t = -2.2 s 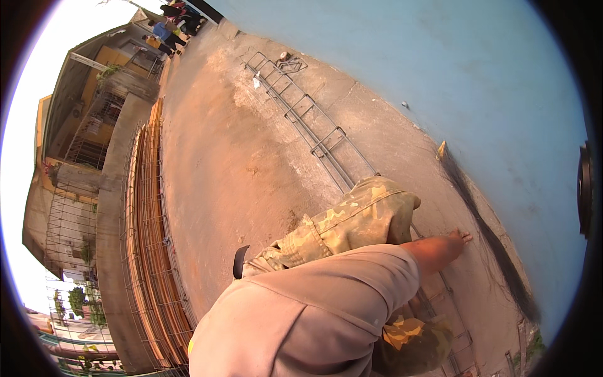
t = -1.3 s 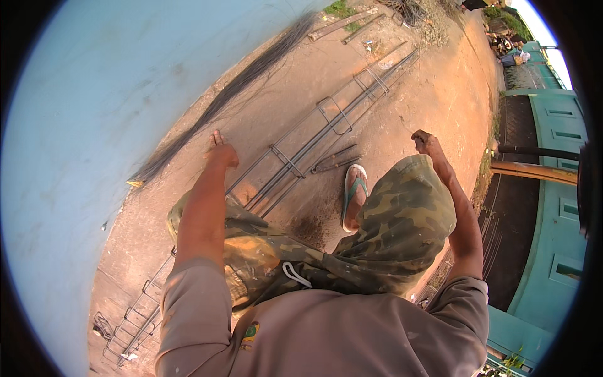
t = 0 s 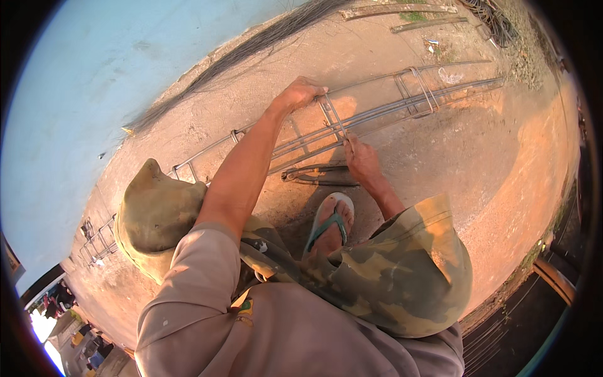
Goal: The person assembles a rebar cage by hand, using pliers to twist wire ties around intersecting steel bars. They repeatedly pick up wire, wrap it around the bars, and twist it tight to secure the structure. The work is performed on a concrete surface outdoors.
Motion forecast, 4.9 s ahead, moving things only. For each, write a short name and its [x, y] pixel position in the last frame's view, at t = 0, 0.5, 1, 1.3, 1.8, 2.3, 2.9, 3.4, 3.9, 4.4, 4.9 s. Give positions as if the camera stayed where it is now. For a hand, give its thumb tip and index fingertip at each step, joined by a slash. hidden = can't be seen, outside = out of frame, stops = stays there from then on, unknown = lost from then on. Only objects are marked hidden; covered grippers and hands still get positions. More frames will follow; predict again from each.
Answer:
steel rebar cage: [297, 141] [261, 158] [264, 155] [296, 148] [286, 145] [290, 144] [281, 151] [281, 146] [261, 148] [263, 154] [263, 161]
thin wire tie: hidden hidden [327, 85] [327, 100] [330, 97] [327, 82] [332, 99] [328, 97] [319, 96] [326, 88] [338, 90]
left hand: [328, 91]/[322, 101] [335, 93]/[328, 101] [332, 93]/[326, 100] [331, 94]/[330, 97] [328, 94]/[326, 98] [331, 94]/[330, 99] [329, 96]/[328, 95] [322, 101]/[326, 91] [321, 101]/[304, 83] [335, 97]/[323, 84] [337, 90]/[335, 91]
right hand: [345, 144]/[348, 140] [356, 145]/[355, 135] [339, 102]/[333, 102] [342, 106]/[337, 104] [335, 103]/[331, 101] [336, 102]/[331, 103] [332, 104]/[331, 103] [332, 103]/[331, 107] [331, 102]/[330, 105] [332, 74]/[333, 76] [344, 112]/[342, 127]

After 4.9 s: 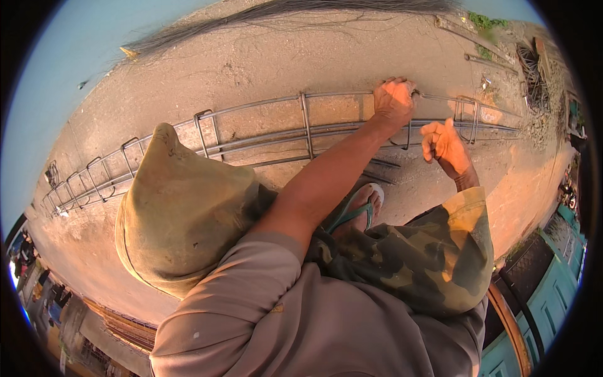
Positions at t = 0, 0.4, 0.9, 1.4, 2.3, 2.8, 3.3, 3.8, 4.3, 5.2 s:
long-handled steel pliers: [379, 170] [356, 165] [360, 164] [372, 155] [441, 84] [437, 86] [457, 68] [461, 70] [452, 62] [450, 59]
steel rebar cage: [306, 127] [301, 116] [346, 121] [353, 125] [312, 121] stops
left hand: [417, 93]/[411, 91] [416, 93]/[405, 86] [414, 84]/[397, 79] [409, 82]/[395, 80] [419, 87]/[412, 87] [422, 93]/[417, 78] [445, 95]/[440, 88] [456, 95]/[444, 86] [458, 86]/[443, 77] [457, 73]/[446, 62]
right hand: [432, 126]/[418, 135] [366, 174]/[371, 158] [368, 174]/[367, 167] [370, 162]/[374, 155] [458, 91]/[449, 81] [460, 85]/[452, 81] [475, 66]/[464, 47] [474, 75]/[475, 60] [465, 25]/[460, 36] [451, 19]/[456, 30]

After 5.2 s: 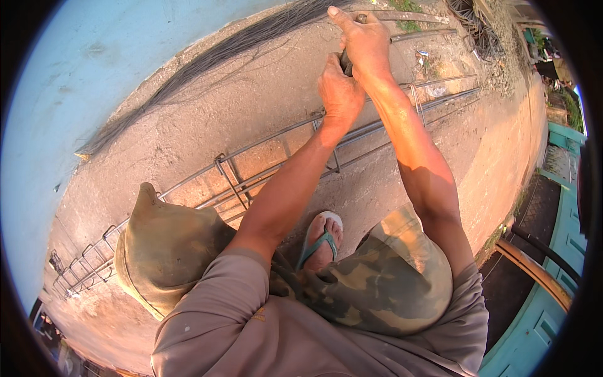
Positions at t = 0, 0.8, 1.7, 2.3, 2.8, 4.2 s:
left hand: [365, 68]/[351, 61] [364, 75]/[358, 76] [318, 78]/[303, 50] [214, 64]/[203, 39] [213, 100]/[209, 89] [269, 62]/[266, 59]
right hand: [330, 14]/[343, 22] [332, 30]/[348, 24] [327, 17]/outside [299, 193]/[296, 187] [394, 166]/[393, 162] [435, 73]/[433, 65]

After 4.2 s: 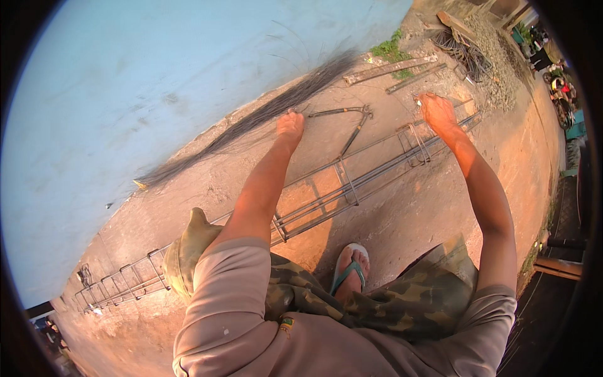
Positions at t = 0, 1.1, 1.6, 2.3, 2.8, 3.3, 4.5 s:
thin wire tie: hidden [242, 31] outside [249, 9] outside hidden [363, 182]
thin wire strand: hidden hidden outside [262, 10] outside hidden [365, 183]
left hand: [296, 123]/[294, 121] outside outside outside [310, 84]/[306, 75] outside [348, 180]/[348, 162]

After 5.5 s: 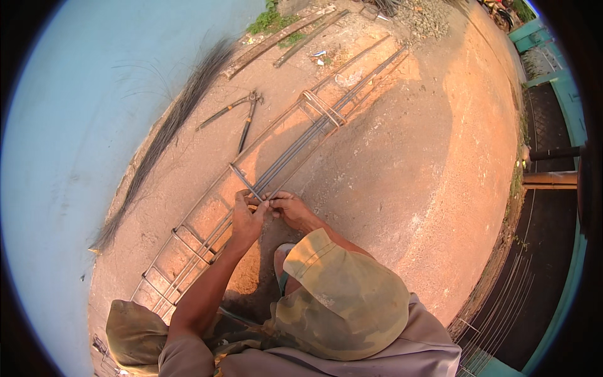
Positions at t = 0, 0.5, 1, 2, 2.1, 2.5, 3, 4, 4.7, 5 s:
long-handled steel pliers: [241, 111] [241, 111] [241, 111] [241, 111] [241, 111] [241, 111] [241, 111] [241, 111] [259, 109] [251, 91]
steel rebar cage: [203, 240] [197, 240] [196, 242] [196, 241] [195, 241] [193, 240] [195, 239] [205, 230] [208, 218] [205, 217]
left hand: [266, 202]/[255, 191] [269, 201]/[271, 194] [274, 203]/[274, 196] [268, 203]/[261, 197] [267, 203]/[259, 198] [266, 202]/[268, 211] [266, 192]/[257, 188] [272, 201]/[265, 192] [279, 202]/[272, 210] [280, 201]/[272, 209]
right hand: [271, 201]/[265, 197] [275, 202]/[273, 204] [277, 205]/[273, 201] [273, 198]/[278, 201] [272, 198]/[277, 200] [272, 198]/[278, 203] [274, 198]/[280, 199] [293, 189]/[294, 187] [259, 125]/[265, 115] [264, 93]/[266, 98]

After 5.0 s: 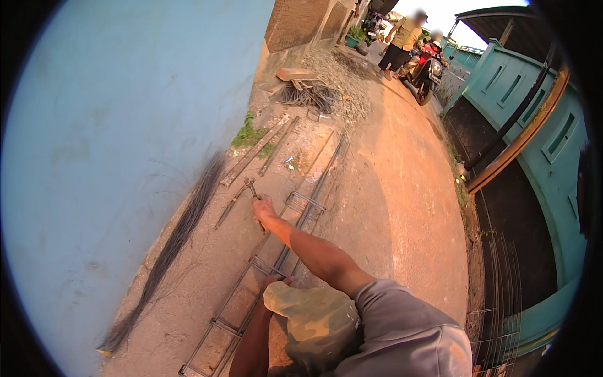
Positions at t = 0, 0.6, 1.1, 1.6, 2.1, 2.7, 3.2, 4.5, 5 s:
long-handled steel pliers: [247, 198] [314, 146] [225, 216] [154, 306] [236, 267] [252, 260] [281, 254] [318, 275] [315, 274]
steel rebar cage: [237, 306] [240, 294] [238, 305] [237, 306] [242, 304] [240, 303] [224, 320] [230, 321] [237, 308]
left hand: [293, 278]/[288, 288] [282, 278]/[280, 278] [288, 276]/[287, 274] [290, 272]/[289, 276] [294, 270]/[292, 273] [291, 277]/[291, 282] [277, 282]/[278, 288] [287, 277]/[286, 285] [289, 276]/[289, 282]
right hand: [252, 199]/[254, 204] [314, 151]/[300, 145] [206, 217]/[213, 219] [191, 312]/[186, 295] [257, 277]/[263, 265] [267, 280]/[268, 277] [294, 275]/[293, 274] [328, 285]/[325, 274] [334, 284]/[326, 274]

